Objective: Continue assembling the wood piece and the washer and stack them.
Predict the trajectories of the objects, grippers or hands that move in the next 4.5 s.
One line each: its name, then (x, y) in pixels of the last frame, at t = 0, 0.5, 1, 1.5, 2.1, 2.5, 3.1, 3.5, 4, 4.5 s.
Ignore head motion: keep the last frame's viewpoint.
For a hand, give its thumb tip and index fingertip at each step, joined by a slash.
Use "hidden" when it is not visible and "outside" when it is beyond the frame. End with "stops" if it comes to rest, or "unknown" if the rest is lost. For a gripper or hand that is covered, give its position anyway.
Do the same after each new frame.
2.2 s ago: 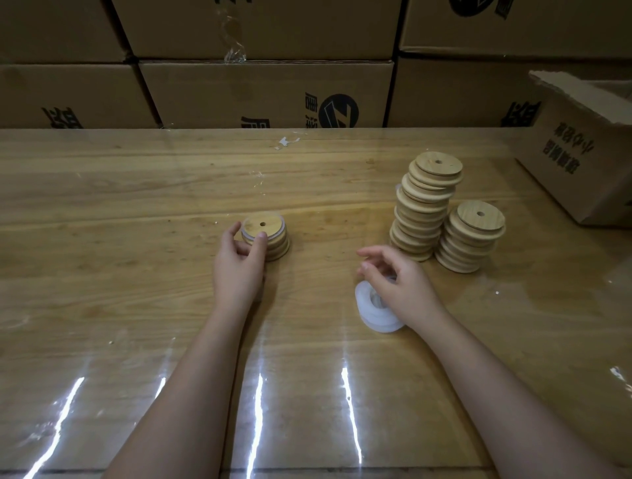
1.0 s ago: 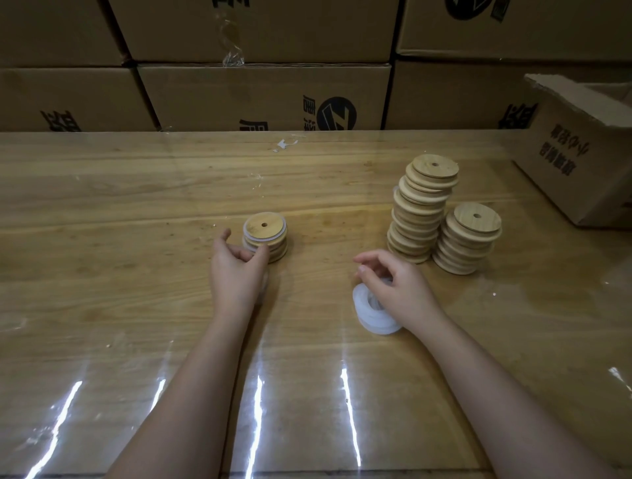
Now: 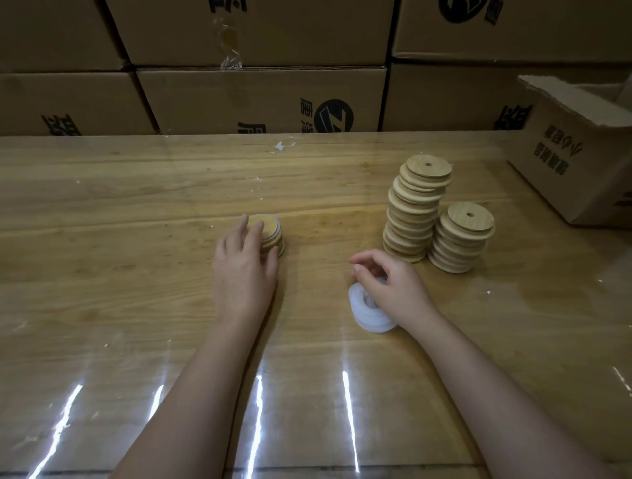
round wooden lid: (470, 217) (470, 217) (469, 217) (464, 221) (386, 252) (335, 248) (331, 247) (331, 244) (335, 246) (336, 248)
white silicone washer: hidden hidden hidden hidden hidden hidden hidden (368, 288) (354, 289) (350, 292)
left hand: (270, 253)/(259, 231) (376, 313)/(378, 291) (366, 297)/(368, 283) (346, 280)/(352, 283) (340, 262)/(353, 260) (324, 250)/(324, 240) (323, 253)/(318, 246) (323, 253)/(316, 244) (330, 262)/(321, 250) (331, 261)/(323, 251)
right hand: (353, 267)/(346, 262) (371, 257)/(357, 254) (453, 237)/(465, 206) (464, 249)/(464, 223) (399, 262)/(385, 252) (376, 258)/(362, 241) (389, 276)/(372, 266) (384, 270)/(377, 274) (362, 273)/(356, 272) (364, 277)/(360, 278)

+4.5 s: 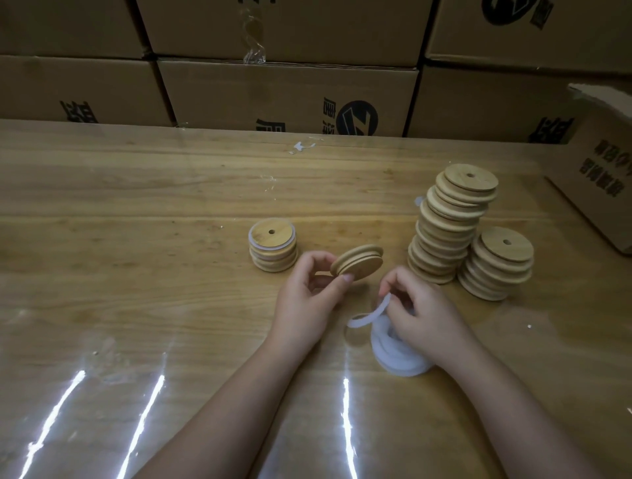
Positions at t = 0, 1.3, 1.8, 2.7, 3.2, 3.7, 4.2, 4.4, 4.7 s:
round wooden lid: (357, 263) (368, 271) (368, 274) (368, 278) (366, 279) (365, 279) (363, 277) stops
white silicone washer: (369, 313) (369, 289) (367, 288) (368, 285) (367, 287) (366, 285) (365, 282) (363, 281) (359, 284)
left hand: (350, 276)/(342, 265) (349, 280)/(359, 274) (356, 279)/(357, 276) (349, 273)/(351, 275) (345, 271)/(350, 272) (342, 268)/(347, 273) (337, 267)/(343, 273) (337, 267)/(341, 273) (344, 277)/(345, 254)
right hand: (386, 298)/(382, 299) (377, 278)/(376, 277) (378, 280)/(376, 275) (384, 271)/(383, 269) (386, 269)/(383, 268) (384, 269)/(382, 269) (383, 270)/(384, 269) (383, 270)/(384, 271) (381, 276)/(381, 274)

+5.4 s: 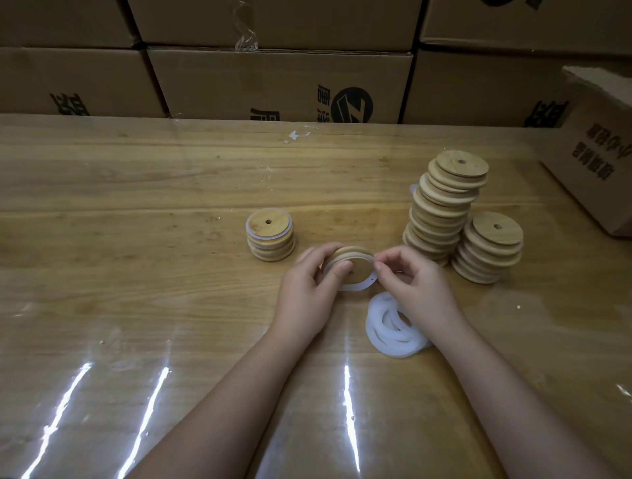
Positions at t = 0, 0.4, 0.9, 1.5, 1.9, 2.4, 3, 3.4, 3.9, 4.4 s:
left hand: (347, 262)/(348, 248) (339, 258)/(345, 246) (363, 272)/(364, 249) (357, 267)/(355, 250) (354, 266)/(351, 247) (354, 266)/(353, 251) (354, 265)/(351, 248) (350, 262)/(350, 248) (354, 269)/(353, 257) (356, 268)/(356, 247)

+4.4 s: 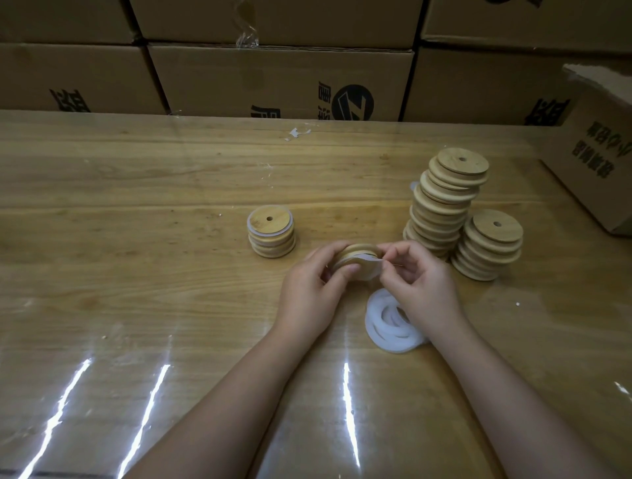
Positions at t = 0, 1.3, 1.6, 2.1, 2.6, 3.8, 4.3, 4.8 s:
round wooden lid: (357, 261) (356, 258) (354, 259) (350, 259) (356, 262) (354, 262) (340, 254) (264, 214)
white silicone washer: (357, 266) (357, 262) (355, 262) (351, 261) (356, 265) (354, 264) (340, 255) (264, 215)
left hand: (356, 265)/(356, 244) (353, 269)/(349, 258) (352, 266)/(351, 249) (350, 261)/(346, 248) (357, 259)/(355, 249) (352, 274)/(346, 240) (354, 275)/(328, 222) (276, 226)/(242, 202)
right hand: (378, 267)/(382, 263) (377, 264)/(379, 258) (379, 263)/(381, 257) (375, 264)/(374, 263) (379, 259)/(376, 258) (378, 261)/(380, 254) (375, 259)/(377, 249) (378, 259)/(373, 256)

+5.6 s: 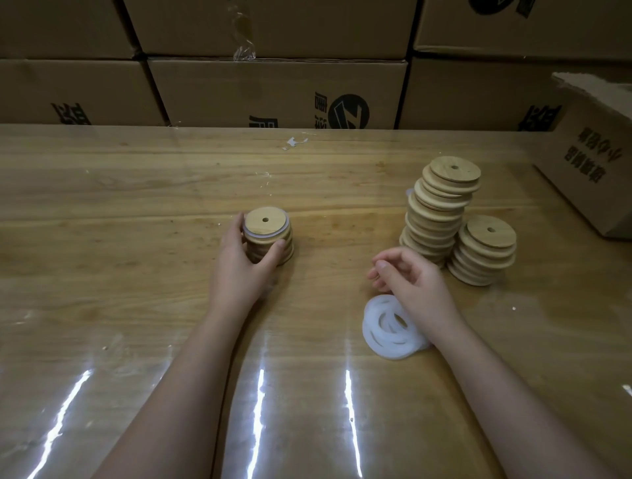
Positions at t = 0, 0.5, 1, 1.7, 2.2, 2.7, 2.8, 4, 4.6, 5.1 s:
round wooden lid: (490, 233) (490, 233) (490, 232) (492, 237) (379, 258) (339, 247) (337, 245) (348, 263) (359, 272) (360, 276)
white silicone washer: hidden hidden hidden hidden hidden hidden hidden (375, 318) (363, 283) (360, 278)
left hand: (280, 241)/(240, 211) (386, 305)/(384, 280) (400, 335)/(396, 292) (395, 334)/(390, 295) (343, 261)/(356, 263) (325, 251)/(324, 250) (326, 252)/(322, 246) (339, 266)/(334, 255) (353, 280)/(355, 283) (350, 266)/(347, 284)
right hand: (379, 264)/(371, 263) (402, 247)/(395, 254) (471, 249)/(485, 224) (468, 242)/(483, 234) (362, 284)/(363, 266) (406, 282)/(385, 268) (401, 287)/(379, 271) (371, 295)/(366, 294) (369, 263)/(373, 257) (372, 263)/(373, 256)

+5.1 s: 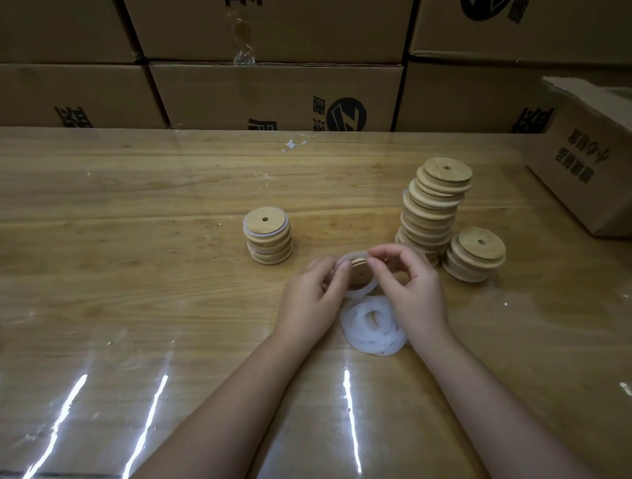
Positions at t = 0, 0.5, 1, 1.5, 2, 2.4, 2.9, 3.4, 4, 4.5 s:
round wooden lid: (357, 273) (353, 268) (352, 266) (350, 262) (348, 260) (343, 260) (343, 262) stops
white silicone washer: (357, 275) (355, 271) (354, 273) (351, 268) (349, 266) (344, 265) (343, 266) (341, 267) (346, 274) (346, 272)
left hand: (347, 263)/(345, 281) (340, 262)/(347, 258) (333, 259)/(338, 258) (325, 256)/(331, 261) (322, 254)/(327, 262) (318, 256)/(320, 263) (314, 259)/(315, 263) (316, 265)/(316, 253) (345, 276)/(338, 260) (340, 274)/(336, 258)
right hand: (368, 260)/(369, 253) (372, 261)/(372, 254) (372, 259)/(372, 255) (373, 261)/(372, 259) (370, 264)/(369, 266) (367, 269)/(365, 271) (366, 274)/(367, 276) (363, 279)/(364, 276) (366, 274)/(364, 267) (364, 274)/(365, 271)

